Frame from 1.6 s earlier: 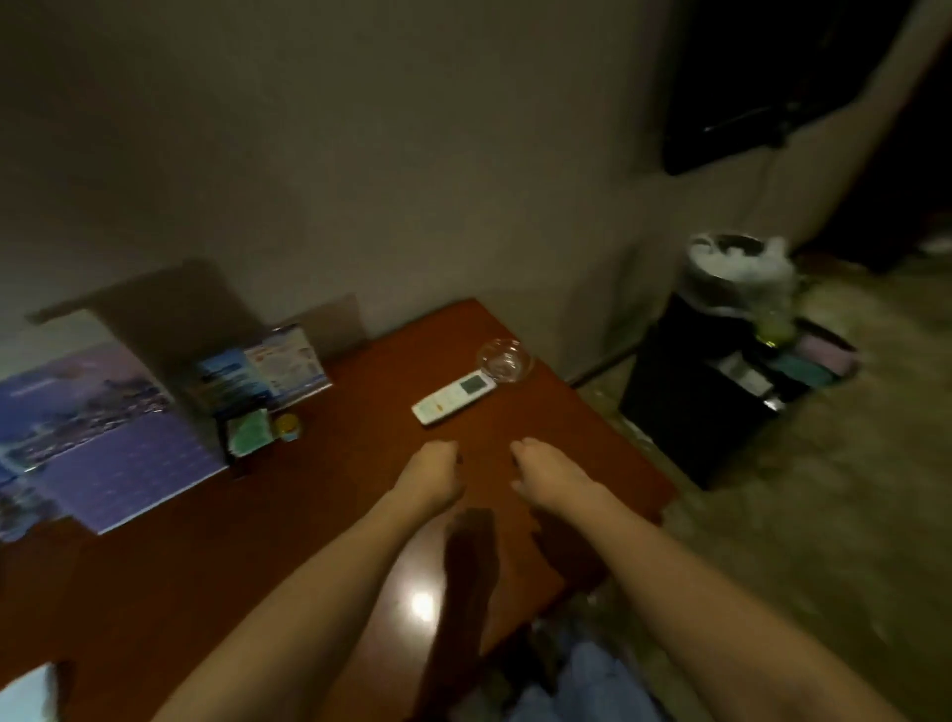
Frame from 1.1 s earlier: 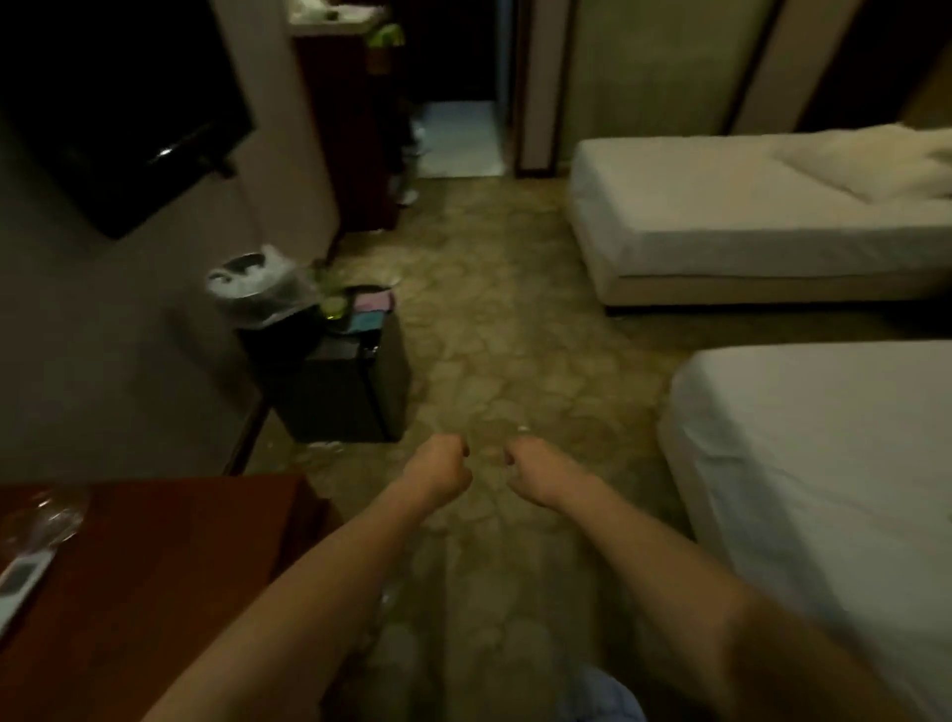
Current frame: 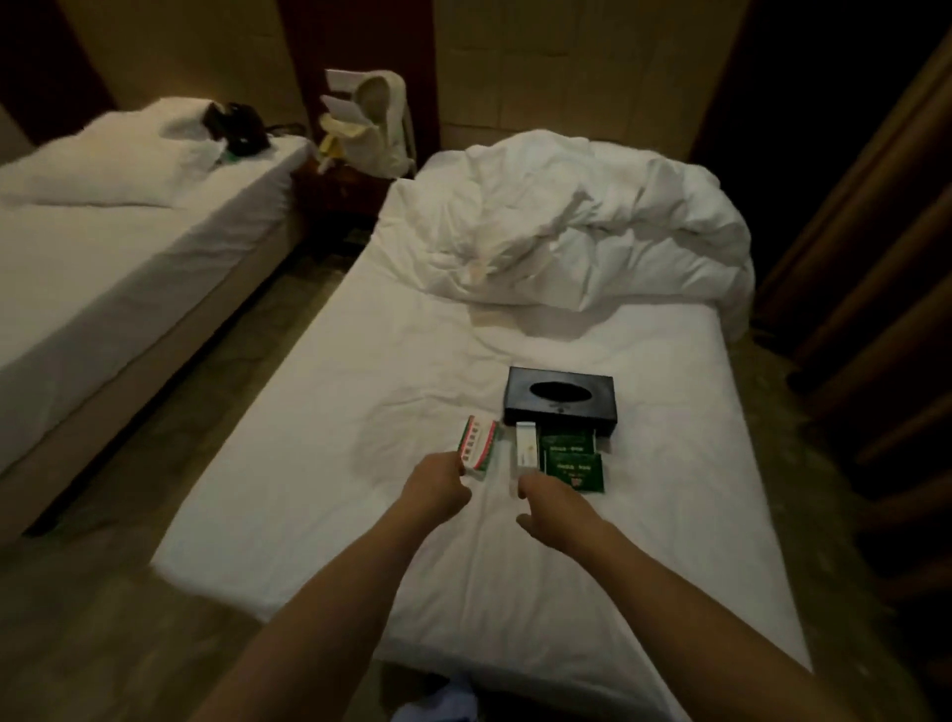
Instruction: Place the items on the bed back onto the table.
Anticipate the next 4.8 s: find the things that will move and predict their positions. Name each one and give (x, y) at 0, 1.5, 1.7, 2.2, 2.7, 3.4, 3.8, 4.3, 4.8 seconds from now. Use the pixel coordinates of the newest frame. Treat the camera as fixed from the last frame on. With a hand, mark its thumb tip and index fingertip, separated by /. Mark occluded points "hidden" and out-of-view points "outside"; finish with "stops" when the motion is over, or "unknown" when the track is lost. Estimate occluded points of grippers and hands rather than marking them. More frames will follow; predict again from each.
white medicine box with red and green trim: (478, 444) (497, 436) (509, 425) (680, 568) outside hidden hidden hidden hidden
blue and white medicine box: (527, 448) (527, 442) (551, 441) (743, 630) hidden hidden hidden hidden hidden
left hand: (460, 485)/(461, 468) (491, 439)/(485, 437) (504, 428)/(500, 427) (667, 562)/(662, 556) outside unknown
right hand: (517, 510)/(522, 492) (516, 455)/(535, 451) (538, 453)/(561, 450) (718, 644)/(756, 662) unknown

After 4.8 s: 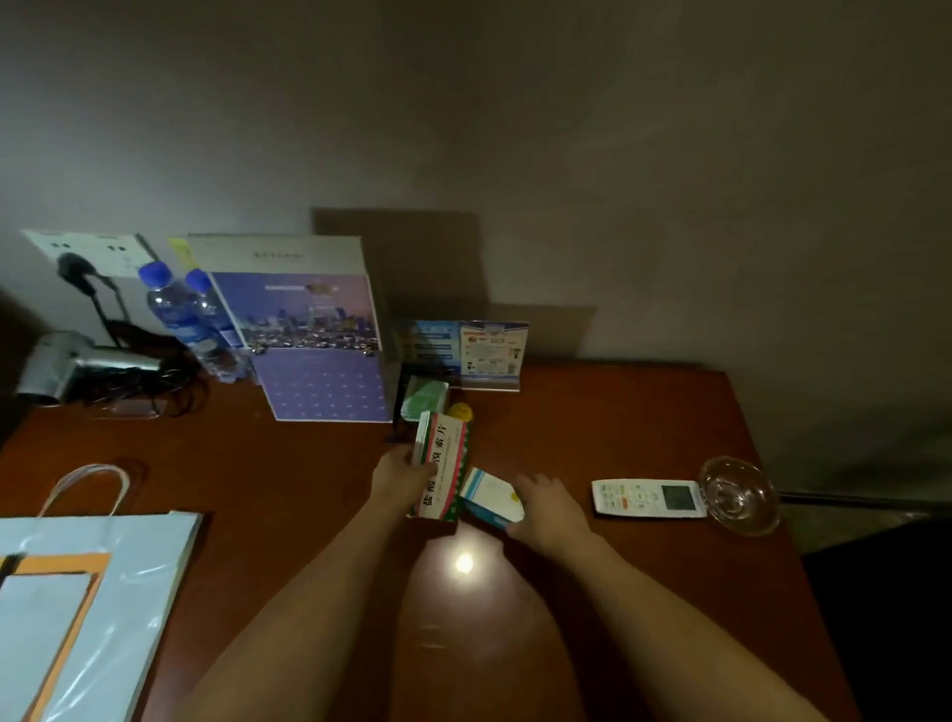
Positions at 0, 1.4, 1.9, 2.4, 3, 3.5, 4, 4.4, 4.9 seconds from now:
white medicine box with red and green trim: (440, 466) (489, 380) stops
blue and white medicine box: (491, 499) (500, 497) (500, 497) (500, 497) (500, 497) (500, 497) (505, 500) (518, 440) (509, 414)
left hand: (432, 463)/(425, 452) (454, 377)/(454, 363) (451, 376)/(451, 360) (467, 431)/(467, 444) (480, 432)/(475, 414) (451, 465)/(465, 457) (484, 505)/(490, 482) (489, 451)/(481, 441) (480, 423)/(473, 422)
right hand: (507, 522)/(509, 476) (522, 387)/(522, 377) (522, 388)/(524, 380) (499, 412)/(500, 403) (517, 403)/(513, 395) (531, 449)/(534, 452) (548, 486)/(543, 503) (564, 434)/(551, 444) (548, 417)/(542, 409)

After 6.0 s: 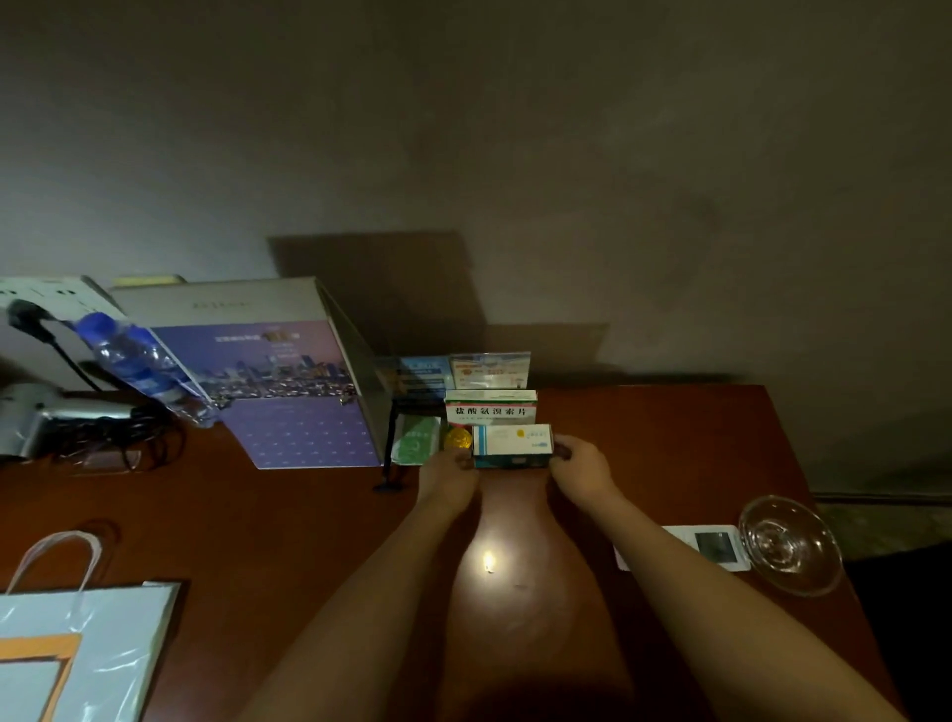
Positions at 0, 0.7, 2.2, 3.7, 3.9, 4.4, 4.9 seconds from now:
blue and white medicine box: (512, 444) (510, 445) (492, 435) (491, 463) stops
small jar with gold lid: (458, 439) (459, 455) (456, 471) (445, 496) stops
left hand: (465, 468)/(469, 455) (465, 456)/(453, 435) (457, 471)/(449, 454) outside unknown
right hand: (553, 457)/(545, 434) (533, 456)/(540, 435) (510, 450)/(522, 431) outside unknown

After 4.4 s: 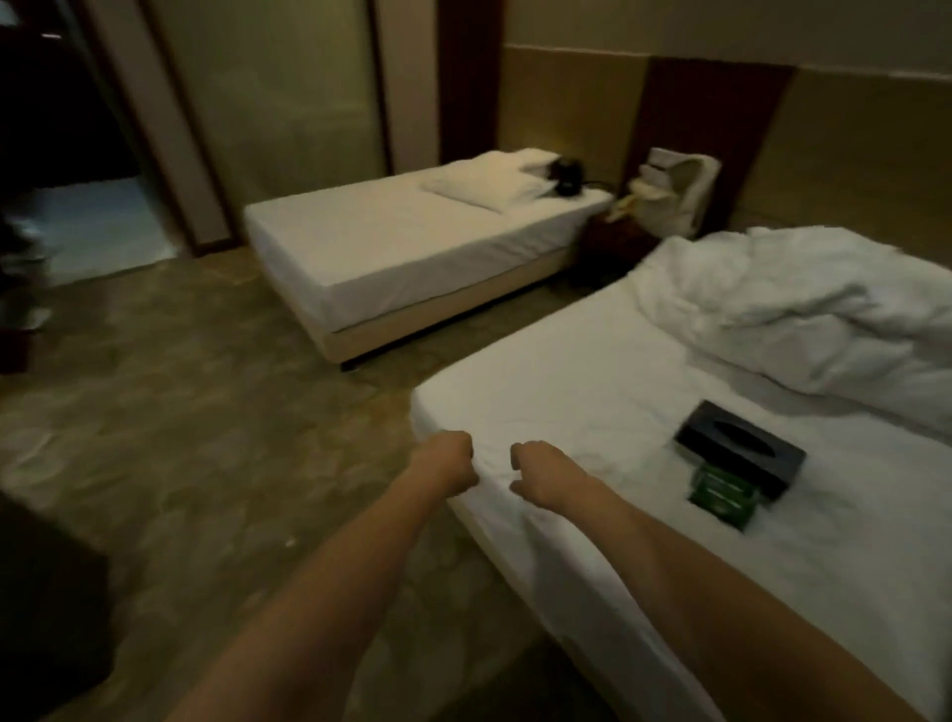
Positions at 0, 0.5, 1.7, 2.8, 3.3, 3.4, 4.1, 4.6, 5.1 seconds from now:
dark tissue box: (741, 445) (741, 445) (748, 440) (741, 403) (912, 419) outside hidden hidden hidden
bunch of dark green packets: (724, 496) (724, 496) (715, 502) (757, 495) (912, 558) outside hidden hidden hidden
left hand: (484, 472)/(475, 455) (674, 426)/(671, 417) (724, 443)/(729, 440) (730, 427)/(723, 414) (870, 448)/(875, 434) (915, 505)/(928, 492) unknown
right hand: (511, 474)/(514, 456) (704, 452)/(715, 451) (725, 492)/(729, 462) (767, 472)/(778, 481) (910, 519)/outside outside unknown

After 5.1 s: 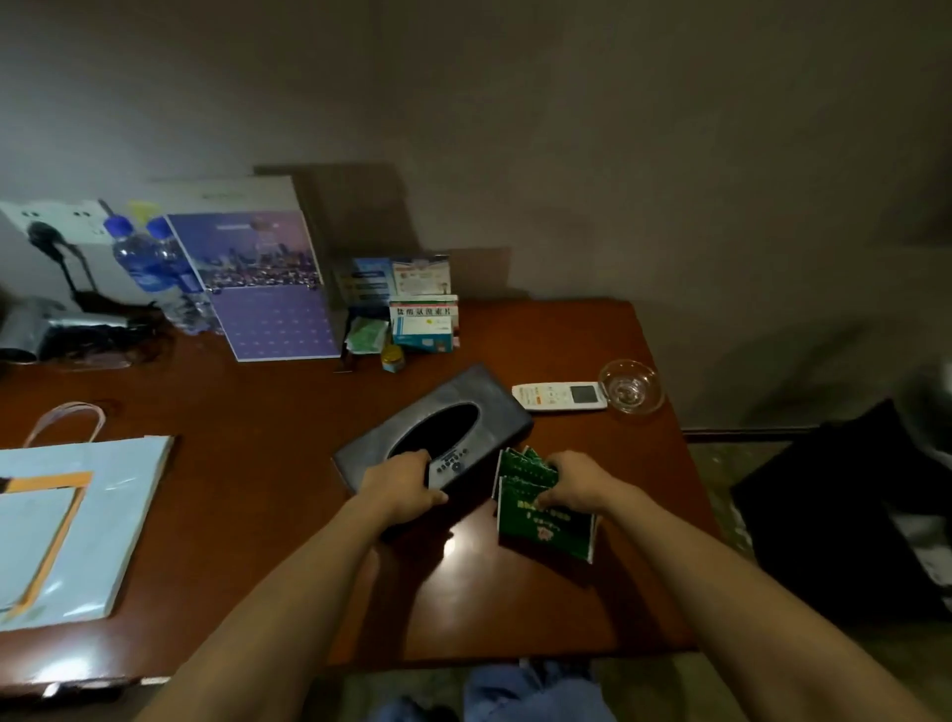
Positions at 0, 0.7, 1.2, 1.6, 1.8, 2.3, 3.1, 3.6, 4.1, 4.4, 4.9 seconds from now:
dark tissue box: (434, 438) (408, 420) (410, 415) (405, 420) (417, 396) (540, 303) (548, 310) stops
bunch of dark green packets: (541, 505) (496, 478) stops
white remote control: (559, 396) (559, 396) (559, 396) (559, 396) (559, 396) (559, 396) (559, 396) (566, 395) (531, 366) (526, 364) (521, 359)
glass ashtray: (631, 387) (631, 387) (631, 387) (631, 387) (631, 387) (631, 387) (631, 387) (624, 386) (601, 377) (594, 370) (592, 363)
left hand: (449, 487)/(430, 449) (429, 456)/(407, 440) (372, 406)/(318, 400) (374, 435)/(321, 427) (380, 402)/(331, 385) (501, 292)/(455, 267) (514, 293)/(480, 279) (546, 407)/(537, 379) (506, 377)/(500, 355) (503, 374)/(486, 349) (484, 368)/(465, 356)
right hand: (534, 499)/(538, 483) (492, 467)/(491, 453) (456, 366)/(474, 351) (433, 383)/(456, 368) (448, 363)/(475, 349) (574, 291)/(601, 297) (583, 299)/(609, 312) (631, 381)/(641, 362) (629, 362)/(621, 365) (622, 360)/(619, 365) (625, 355)/(622, 371)

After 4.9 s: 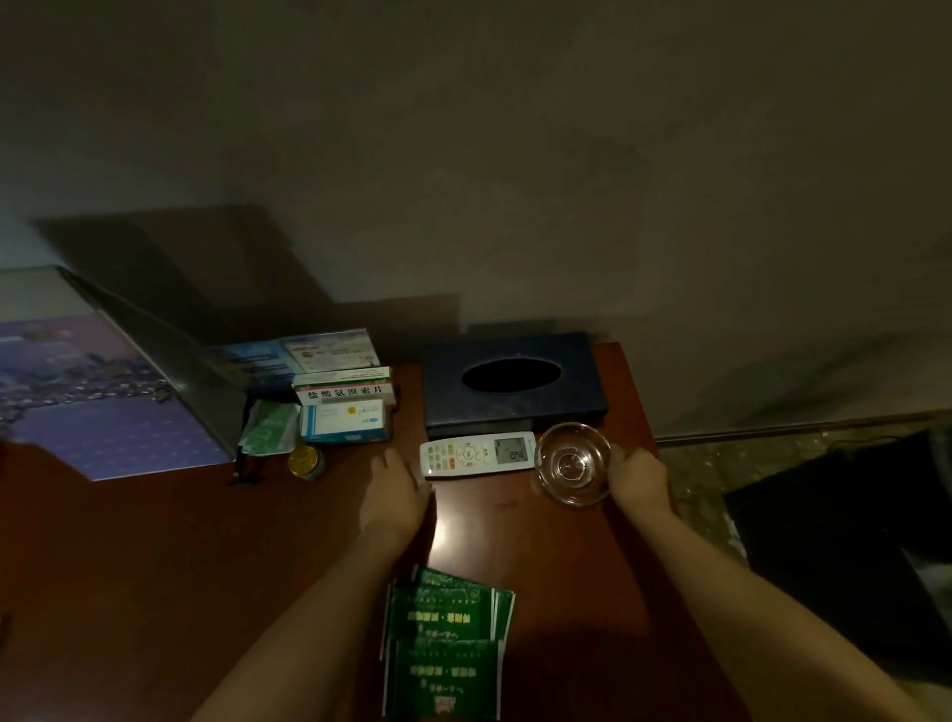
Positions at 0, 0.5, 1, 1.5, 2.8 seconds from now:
bunch of dark green packets: (446, 645) (449, 635) (453, 622) (454, 543) (505, 379)
left hand: (428, 479)/(403, 459) (447, 638)/(401, 590) (422, 659)/(404, 602) (422, 568)/(423, 530) (469, 375)/(461, 377)
right hand: (617, 448)/(613, 473) (506, 578)/(537, 613) (486, 647)/(495, 627) (483, 560)/(479, 533) (537, 377)/(538, 372)

